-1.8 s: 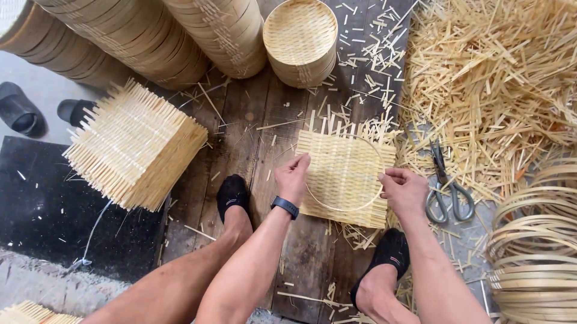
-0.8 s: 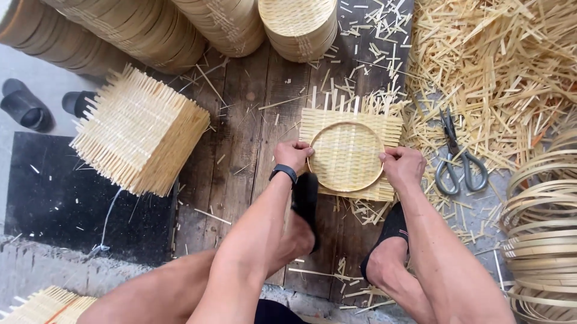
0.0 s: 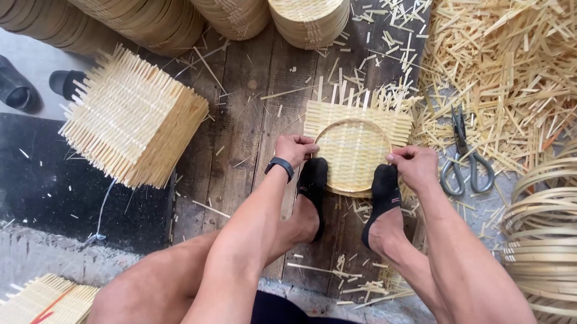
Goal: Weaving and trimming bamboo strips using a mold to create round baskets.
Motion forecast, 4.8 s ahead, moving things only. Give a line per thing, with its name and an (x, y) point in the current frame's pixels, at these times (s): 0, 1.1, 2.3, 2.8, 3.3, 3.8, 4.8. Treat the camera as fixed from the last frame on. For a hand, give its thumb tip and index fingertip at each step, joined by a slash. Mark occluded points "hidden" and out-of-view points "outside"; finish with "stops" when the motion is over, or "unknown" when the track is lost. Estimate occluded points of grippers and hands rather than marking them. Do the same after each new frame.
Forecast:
woven bamboo mat / basket body: (354, 151) (359, 151) (352, 162) (346, 155) (380, 146) (389, 132) (374, 162)
thin bamboo hoop: (353, 157) (357, 159) (352, 162) (346, 156) (379, 146) hidden hidden
round wooden mold: hidden hidden hidden hidden hidden (360, 137) (376, 160)
large metal scissors: (463, 153) (463, 153) (463, 153) (463, 153) (463, 153) (463, 154) (417, 174)
left hand: (316, 149)/(313, 145) (351, 123)/(353, 124) (332, 118)/(325, 112) (321, 133)/(318, 142) (371, 135)/(374, 116) (360, 158)/(347, 133) (384, 178)/(379, 138)
right hand: (387, 160)/(394, 153) (344, 172)/(349, 149) (341, 117)/(344, 125) (325, 125)/(340, 127) (516, 205)/(524, 207) (452, 184)/(471, 173) (417, 186)/(432, 184)

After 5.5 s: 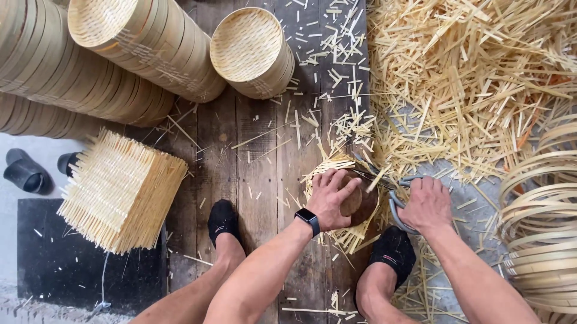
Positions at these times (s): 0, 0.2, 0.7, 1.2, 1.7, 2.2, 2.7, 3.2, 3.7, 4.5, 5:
woven bamboo mat / basket body: (341, 193) (336, 192) (341, 181) (338, 184) (339, 184) (337, 179) (340, 179) (340, 181) (340, 188) (342, 193) (343, 197)
large metal scissors: (389, 184) (415, 186) (403, 187) (397, 188) (397, 187) (395, 184) (394, 183) (389, 181) (390, 182) (390, 180) (396, 189)
left hand: (346, 217)/(357, 179) (341, 219)/(360, 182) (349, 218)/(342, 170) (353, 209)/(337, 169) (344, 212)/(344, 169) (355, 205)/(321, 165) (345, 215)/(339, 167) (357, 213)/(343, 165) (358, 211)/(341, 163) (348, 225)/(363, 180) (330, 230)/(368, 196)
right hand: (397, 197)/(419, 189) (420, 196)/(436, 200) (413, 198)/(427, 193) (406, 201)/(422, 193) (404, 201)/(425, 191) (409, 196)/(421, 186) (415, 191)/(422, 188) (397, 193)/(418, 185) (407, 190)/(420, 189) (401, 192)/(423, 188) (407, 200)/(422, 192)

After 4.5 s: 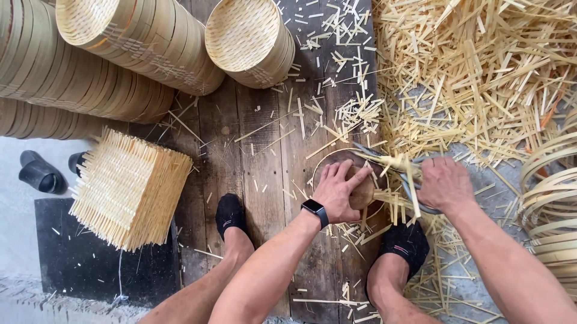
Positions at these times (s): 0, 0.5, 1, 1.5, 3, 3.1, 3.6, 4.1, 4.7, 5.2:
woven bamboo mat / basket body: (348, 183) (349, 187) (349, 183) (352, 190) (354, 193) (354, 193) (360, 188) (380, 184) (351, 192) (327, 172)
thin bamboo hoop: (348, 183) (349, 187) (349, 183) (352, 190) (354, 193) (354, 193) (360, 188) (380, 181) (351, 192) (327, 172)
round wooden mold: (353, 187) (354, 191) (351, 188) (351, 197) (360, 188) (360, 190) (376, 193) (385, 188) (416, 191) (449, 182)
large metal scissors: (398, 167) (404, 176) (460, 155) (478, 163) stops
left hand: (356, 216)/(370, 169) (337, 221)/(376, 185) (357, 162)/(349, 139) (370, 170)/(363, 160) (335, 201)/(339, 203) (335, 202)/(339, 206) (350, 191)/(350, 180) (365, 164)/(366, 161) (326, 150)/(327, 154) (371, 190)/(363, 163)
right hand: (410, 179)/(433, 174) (417, 187)/(432, 178) (433, 191)/(457, 174) (397, 183)/(406, 168) (388, 209)/(385, 214) (387, 207)/(385, 213) (368, 200)/(395, 182) (373, 187)/(389, 181) (426, 186)/(437, 176) (429, 193)/(476, 168)

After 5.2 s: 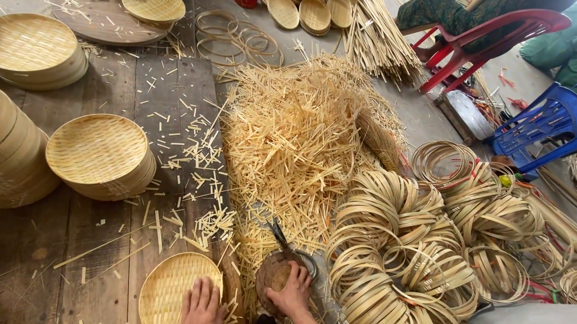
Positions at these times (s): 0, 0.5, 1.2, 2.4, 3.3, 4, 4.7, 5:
woven bamboo mat / basket body: (180, 290) (196, 283) (124, 169) (114, 153) stops
thin bamboo hoop: (180, 290) (196, 283) (124, 169) (114, 153) stops
round wooden mold: (279, 279) (290, 286) (295, 286) (257, 278) (207, 286) (209, 283) hidden hidden
woven bamboo mat / basket body: outside outside outside hidden hidden hidden (212, 271) (210, 288)
left hand: (222, 307)/(212, 281) outside/(210, 312) (133, 214)/(144, 202) (180, 244)/(178, 238) (88, 296)/(81, 283) (111, 301)/(95, 280) (180, 289)/(172, 281) (175, 294)/(162, 297)
right hand: (269, 293)/(293, 264) (284, 299)/(306, 267) (284, 301)/(306, 267) (271, 266)/(271, 251) (242, 307)/(246, 311) (254, 293)/(253, 299) (247, 281)/(253, 271) (248, 285)/(251, 275)

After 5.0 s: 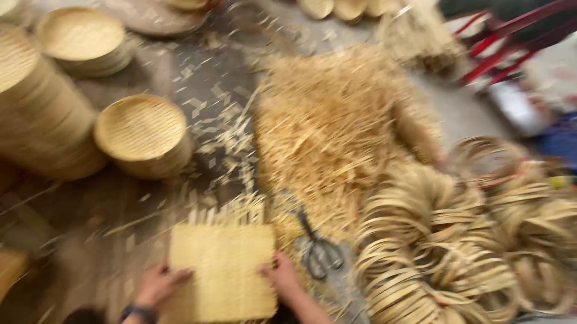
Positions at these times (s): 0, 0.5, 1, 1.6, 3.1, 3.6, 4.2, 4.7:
woven bamboo mat / basket body: (223, 268) (225, 262) (226, 258) (223, 256) (209, 264) stops
thin bamboo hoop: hidden hidden hidden hidden hidden (235, 271) (176, 239) (210, 263)
left hand: (189, 273)/(177, 275) (193, 267)/(185, 263) (186, 263)/(155, 252) (221, 301)/(221, 300) (208, 242)/(214, 287) (178, 232)/(188, 245) (161, 238)/(168, 252) (137, 262)/(159, 253)
right hand: (259, 268)/(262, 259) (260, 261)/(263, 251) (258, 256)/(264, 245) (273, 250)/(286, 239) (225, 296)/(224, 290) (276, 219)/(265, 232) (37, 267)/outside (238, 244)/(254, 213)

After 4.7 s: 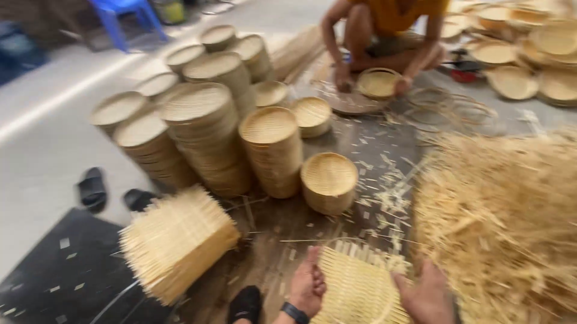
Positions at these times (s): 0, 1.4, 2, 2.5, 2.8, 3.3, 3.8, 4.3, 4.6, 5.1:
woven bamboo mat / basket body: (361, 288) (361, 288) (361, 288) (361, 288) (364, 272) (369, 274) (371, 273) (374, 269) (364, 276) (362, 273)
thin bamboo hoop: (361, 279) (355, 284) (357, 284) (354, 294) (354, 292) (361, 295) (362, 293) (360, 290) (353, 296) (352, 292)
left hand: (310, 250)/(321, 252) (326, 265)/(325, 259) (327, 269)/(324, 263) (322, 274)/(319, 269) (335, 270)/(331, 263) (357, 261)/(358, 259) (358, 259)/(358, 259) (354, 259)/(354, 258) (354, 258)/(353, 259) (358, 253)/(348, 262)
right hand: (392, 275)/(412, 255) (387, 291)/(393, 288) (388, 293)/(395, 290) (387, 300)/(393, 296) (348, 304)/(365, 266) (331, 321)/(344, 281) (333, 323)/(343, 281) (339, 317)/(343, 278) (361, 264)/(360, 262) (372, 264)/(371, 277)

